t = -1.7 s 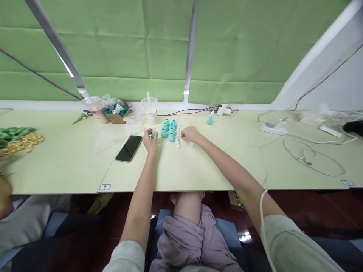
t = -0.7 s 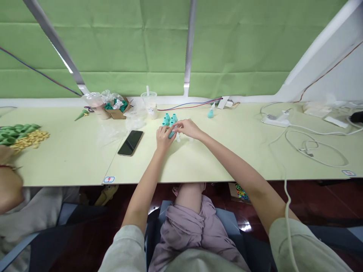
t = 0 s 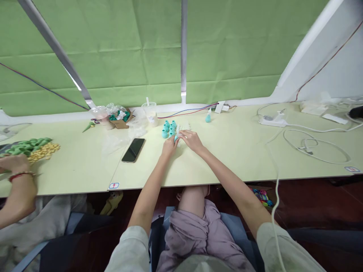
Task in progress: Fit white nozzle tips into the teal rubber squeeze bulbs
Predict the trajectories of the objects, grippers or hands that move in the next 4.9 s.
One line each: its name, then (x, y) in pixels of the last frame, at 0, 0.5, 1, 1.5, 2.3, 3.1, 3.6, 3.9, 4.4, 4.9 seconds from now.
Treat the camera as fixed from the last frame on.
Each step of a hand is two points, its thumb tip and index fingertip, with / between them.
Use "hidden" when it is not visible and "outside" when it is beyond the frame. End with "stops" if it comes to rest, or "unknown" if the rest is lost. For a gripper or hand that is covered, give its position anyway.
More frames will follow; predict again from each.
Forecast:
teal rubber squeeze bulb: (176, 138) (155, 136) (155, 136) (149, 132) (158, 122) stops
teal rubber squeeze bulb: (208, 119) (208, 119) (208, 119) (208, 119) (208, 119) (195, 129) (161, 138) (154, 129) (160, 129) (159, 129)
white nozzle tip: (209, 113) (209, 113) (209, 113) (209, 113) (209, 113) (204, 122) (216, 133) (211, 137) (209, 133) (197, 137)
white nozzle tip: (179, 134) (181, 133) (185, 140) hidden hidden hidden hidden hidden hidden hidden
left hand: (178, 138)/(176, 141) (158, 133)/(159, 136) (158, 132)/(158, 136) (151, 132)/(149, 130) (160, 124)/(159, 121) (192, 131)/(192, 123) (163, 136)/(161, 135) (156, 127)/(155, 127) (156, 126)/(154, 125) (197, 139)/(198, 134)
right hand: (180, 134)/(178, 132) (182, 138)/(181, 134) (186, 142)/(185, 140) (192, 146)/(190, 140) (206, 139)/(204, 142) (206, 123)/(204, 119) (214, 131)/(217, 128) (212, 133)/(213, 133) (208, 133)/(208, 131) (199, 136)/(198, 134)

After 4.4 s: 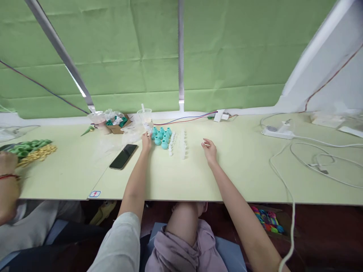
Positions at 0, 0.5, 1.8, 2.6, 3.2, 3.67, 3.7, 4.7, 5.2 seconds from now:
white nozzle tip: (204, 143) (188, 147) (185, 147) (185, 148) (161, 136) (159, 137) (159, 137) (161, 137) (175, 142)
left hand: (150, 133)/(148, 132) (189, 148)/(190, 143) (185, 149)/(184, 146) (185, 150)/(184, 148) (157, 138)/(160, 134) (156, 137)/(158, 137) (156, 137)/(158, 137) (158, 138)/(161, 138) (175, 143)/(177, 141)
right hand: (202, 142)/(203, 141) (190, 146)/(190, 143) (188, 149)/(186, 148) (187, 148)/(187, 148) (197, 142)/(195, 142) (174, 143)/(173, 144) (174, 143)/(173, 144) (174, 140)/(172, 142) (185, 139)/(184, 137)

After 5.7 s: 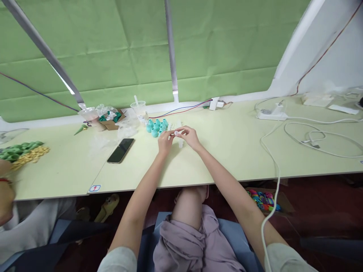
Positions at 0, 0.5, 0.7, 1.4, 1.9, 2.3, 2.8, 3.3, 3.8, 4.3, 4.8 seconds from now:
white nozzle tip: (176, 133) (176, 132) (178, 134) (179, 137) (169, 147) hidden hidden hidden hidden hidden hidden
white nozzle tip: hidden hidden hidden hidden hidden hidden (142, 122) (167, 127) (174, 131) stops
left hand: (174, 133)/(175, 132) (174, 133)/(175, 132) (173, 133)/(177, 132) (145, 134)/(145, 131) (148, 136)/(150, 133) (145, 137)/(147, 134) (143, 134)/(139, 130) (170, 131)/(168, 125) (174, 136)/(175, 131) stops
right hand: (175, 134)/(176, 131) (178, 133)/(176, 131) (178, 136)/(178, 134) (177, 136)/(178, 135) (168, 148)/(168, 148) (161, 139)/(161, 137) (146, 125)/(144, 127) (170, 128)/(168, 128) (176, 132)/(176, 132) (178, 131)/(176, 130) (178, 132)/(177, 133)

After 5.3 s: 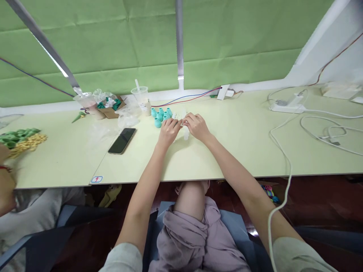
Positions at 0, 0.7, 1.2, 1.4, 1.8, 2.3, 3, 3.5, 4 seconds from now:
white nozzle tip: (182, 122) (184, 123) hidden hidden hidden (173, 119) (146, 115) (148, 113) (169, 117)
left hand: (182, 127)/(182, 121) (182, 127)/(183, 121) (182, 126)/(182, 120) (182, 127)/(182, 121) (181, 127)/(182, 122) (174, 121)/(172, 116) (148, 119)/(145, 115) (152, 121)/(146, 114) (168, 121)/(171, 116)
right hand: (183, 123)/(182, 123) (190, 114)/(188, 116) (183, 123)/(183, 123) (183, 122)/(183, 123) (183, 122)/(183, 123) (203, 102)/(200, 107) (176, 127)/(176, 128) (180, 131)/(179, 131) (165, 115)/(167, 116)

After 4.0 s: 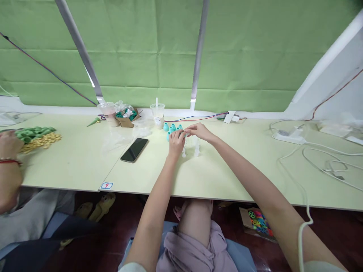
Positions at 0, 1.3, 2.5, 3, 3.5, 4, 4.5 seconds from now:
teal rubber squeeze bulb: hidden (157, 134) (165, 129) stops
white nozzle tip: (186, 132) (190, 151) hidden hidden hidden hidden hidden
left hand: (184, 136)/(187, 132) (160, 131)/(157, 130) (166, 129)/(164, 126) (165, 130)/(162, 125) (155, 136)/(156, 132) (163, 139)/(167, 137) (165, 139)/(170, 136)
right hand: (184, 131)/(184, 131) (191, 153)/(188, 151) (198, 154)/(197, 152) (208, 144)/(201, 142) (218, 143)/(213, 139) (218, 150)/(211, 144) (208, 146)/(201, 144)

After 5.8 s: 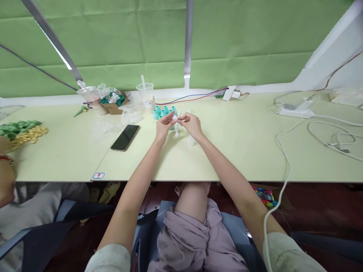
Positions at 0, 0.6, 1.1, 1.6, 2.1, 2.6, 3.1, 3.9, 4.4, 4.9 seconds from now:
white nozzle tip: (175, 118) (167, 116) (167, 117) (180, 122) (180, 122) (180, 122) (182, 123) (186, 126) (183, 122) (183, 123)
left hand: (178, 120)/(175, 114) (169, 118)/(169, 110) (167, 117)/(167, 117) (182, 124)/(181, 119) (181, 123)/(180, 120) (182, 123)/(181, 120) (183, 123)/(182, 121) (185, 125)/(187, 124) (184, 122)/(184, 119) (184, 123)/(185, 121)
right hand: (176, 121)/(179, 122) (183, 124)/(181, 125) (179, 124)/(179, 125) (181, 121)/(183, 121) (183, 120)/(183, 120) (183, 121)/(184, 121) (183, 121)/(182, 121) (186, 125)/(187, 124) (186, 120)/(185, 122) (185, 123)/(186, 123)

